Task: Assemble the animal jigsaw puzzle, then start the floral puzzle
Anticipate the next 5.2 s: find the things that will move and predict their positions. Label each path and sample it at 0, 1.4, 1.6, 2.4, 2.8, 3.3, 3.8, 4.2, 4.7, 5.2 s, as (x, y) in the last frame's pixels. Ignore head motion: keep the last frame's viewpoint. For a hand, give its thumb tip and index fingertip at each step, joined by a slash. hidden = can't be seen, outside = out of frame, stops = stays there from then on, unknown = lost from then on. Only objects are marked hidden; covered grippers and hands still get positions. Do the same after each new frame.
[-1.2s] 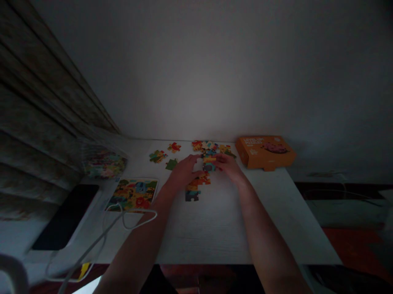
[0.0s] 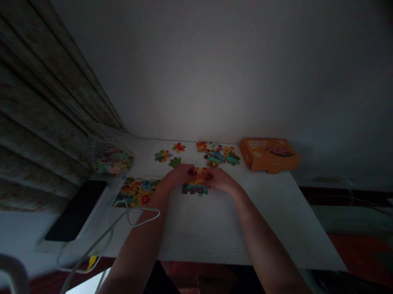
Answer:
partly assembled animal puzzle: (195, 180) (194, 180) (193, 178) (195, 172) (194, 170) (193, 170) (193, 171) (194, 172) (191, 176) (191, 176)
teal, grey and orange puzzle piece: (203, 185) (201, 184) (199, 182) (201, 175) hidden hidden hidden (201, 174) (198, 178) (198, 179)
green and red corner puzzle piece: (214, 160) (214, 160) (214, 160) (212, 162) (193, 186) (188, 188) (188, 189) (189, 189) (182, 193) (182, 193)
left hand: (194, 178)/(192, 177) (191, 180)/(190, 177) (190, 178)/(189, 175) (188, 164)/(187, 163) (188, 172)/(190, 162) (187, 170)/(190, 160) (183, 174)/(190, 161) (191, 168)/(192, 160) (193, 177)/(198, 167) (190, 172)/(192, 161)
right hand: (204, 185)/(205, 183) (230, 161)/(231, 154) (221, 163)/(222, 154) (206, 170)/(208, 159) (190, 196)/(187, 183) (188, 197)/(183, 183) (189, 197)/(184, 183) (218, 160)/(216, 158) (216, 165)/(217, 155) (215, 162)/(214, 156)

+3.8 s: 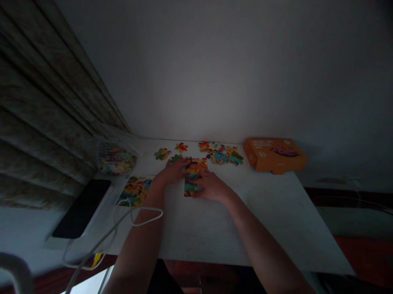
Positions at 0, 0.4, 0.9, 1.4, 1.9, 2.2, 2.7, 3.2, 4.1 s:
blue animal puzzle piece: (218, 157) (218, 157) (219, 157) (218, 158) (218, 159) (224, 156) (226, 155) (227, 156) (182, 151)
left hand: (186, 174)/(192, 161) (194, 168)/(195, 160) (196, 176)/(201, 167) (193, 172)/(194, 161) (194, 168)/(197, 160) (194, 165)/(198, 159) (195, 168)/(198, 160) (193, 172)/(196, 163) (182, 154)/(179, 148)
right hand: (191, 197)/(187, 183) (221, 160)/(219, 158) (219, 165)/(220, 155) (217, 163)/(217, 156) (216, 164)/(215, 156) (220, 160)/(220, 153) (225, 159)/(223, 154) (223, 160)/(226, 152) (211, 165)/(209, 164)

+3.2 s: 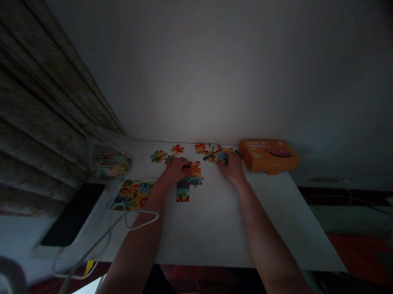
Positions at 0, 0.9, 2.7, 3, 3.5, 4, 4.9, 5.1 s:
blue animal puzzle piece: (223, 158) (178, 153) (172, 155) stops
yellow and navy puzzle piece: (210, 157) (210, 157) (211, 163) (212, 160) (211, 174) stops
left hand: (190, 174)/(192, 165) (178, 156)/(175, 150) (195, 182)/(197, 168) (196, 179)/(198, 166) (197, 175)/(198, 164) (197, 174)/(199, 164) (195, 170)/(198, 166) (194, 169)/(198, 167)
right hand: (219, 161)/(222, 153) (207, 167)/(205, 166) (211, 169)/(215, 163) (216, 159)/(215, 155) (212, 168)/(208, 169) (205, 173)/(203, 170) (209, 166)/(209, 164) (225, 158)/(229, 154)

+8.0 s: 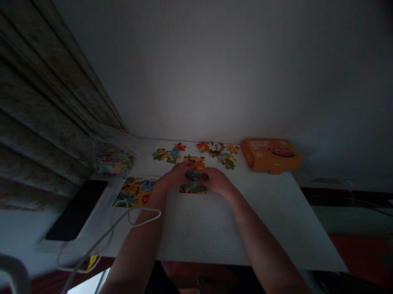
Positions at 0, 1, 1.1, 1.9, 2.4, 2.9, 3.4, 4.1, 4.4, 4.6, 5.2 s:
blue animal puzzle piece: (174, 153) (174, 153) (174, 153) (174, 153) (174, 153) (174, 153) (174, 153) (177, 154) (178, 152) (195, 160) (232, 155)
left hand: (190, 183)/(196, 169) (195, 180)/(198, 166) (195, 180)/(198, 166) (200, 173)/(200, 162) (199, 173)/(200, 163) (201, 174)/(203, 165) (190, 163)/(192, 162) (179, 157)/(175, 150) (179, 155)/(178, 147) (193, 160)/(193, 153) (206, 174)/(206, 163)
right hand: (197, 183)/(200, 181) (204, 181)/(205, 180) (204, 180)/(205, 179) (224, 163)/(230, 156) (228, 160)/(233, 155) (225, 165)/(228, 155) (230, 161)/(230, 154) (228, 158)/(228, 153) (227, 157)/(226, 154) (218, 160)/(217, 157) (233, 157)/(234, 152)

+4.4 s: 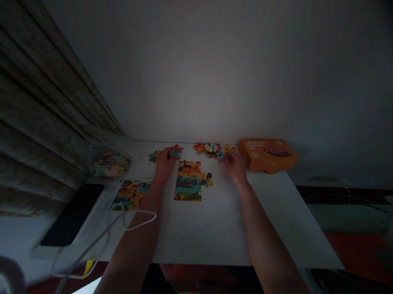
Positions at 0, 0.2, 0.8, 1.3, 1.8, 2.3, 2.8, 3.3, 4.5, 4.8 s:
partly assembled animal puzzle: (190, 180) (190, 180) (190, 180) (190, 180) (190, 180) (190, 180) (190, 180) (188, 183) (187, 198) (187, 198)
teal, grey and orange puzzle piece: (195, 179) (195, 179) (195, 179) (195, 179) (195, 179) (195, 179) (195, 179) (194, 181) (194, 195) (193, 195)
green and red corner puzzle piece: (181, 194) (181, 194) (181, 194) (181, 194) (181, 194) (181, 194) (181, 194) (180, 196) (177, 214) (177, 215)
blue animal puzzle piece: (175, 154) (191, 161) (228, 156) (222, 156) hidden hidden hidden hidden (229, 159) (229, 159)
yellow and navy puzzle piece: (207, 180) (207, 180) (207, 180) (207, 180) (207, 180) (207, 180) (207, 180) (206, 181) (206, 196) (206, 196)
green and teal edge puzzle piece: (194, 194) (194, 194) (194, 194) (194, 194) (194, 194) (194, 194) (194, 194) (194, 196) (192, 214) (192, 215)
cream, teal and red puzzle piece: (212, 148) (212, 148) (212, 148) (212, 148) (217, 148) (221, 148) (213, 161) (212, 158) (206, 168) (205, 168)
left hand: (175, 157)/(175, 149) (190, 162)/(190, 155) (203, 175)/(203, 164) (201, 168)/(203, 160) (221, 146)/(210, 144) (218, 146)/(217, 149) (195, 162)/(195, 161) (188, 170)/(186, 165) (187, 175)/(184, 174) (182, 163)/(181, 164)
right hand: (224, 158)/(222, 155) (214, 161)/(213, 158) (229, 158)/(230, 153) (227, 157)/(229, 159) (227, 157)/(229, 163) (226, 154)/(228, 151) (213, 160)/(213, 156) (214, 158)/(216, 155) (203, 169)/(202, 164) (203, 170)/(202, 166)

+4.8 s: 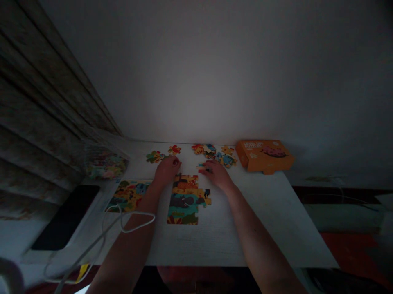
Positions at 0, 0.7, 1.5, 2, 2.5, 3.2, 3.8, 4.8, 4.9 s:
cream, green and orange puzzle piece: hidden hidden hidden (211, 150) (200, 156) (193, 169) (193, 172) stops
blue and cream puzzle piece: (209, 148) (211, 149) (190, 147) stops
left hand: (180, 163)/(180, 164) (213, 152)/(210, 147) (215, 150)/(206, 147) (211, 151)/(206, 146) (199, 151)/(200, 146) (192, 165)/(193, 161) (192, 173)/(192, 165) (193, 176)/(192, 165) (193, 176)/(192, 165)
right hand: (202, 171)/(201, 166) (204, 174)/(204, 165) (205, 174)/(208, 163) (205, 174)/(209, 163) unknown

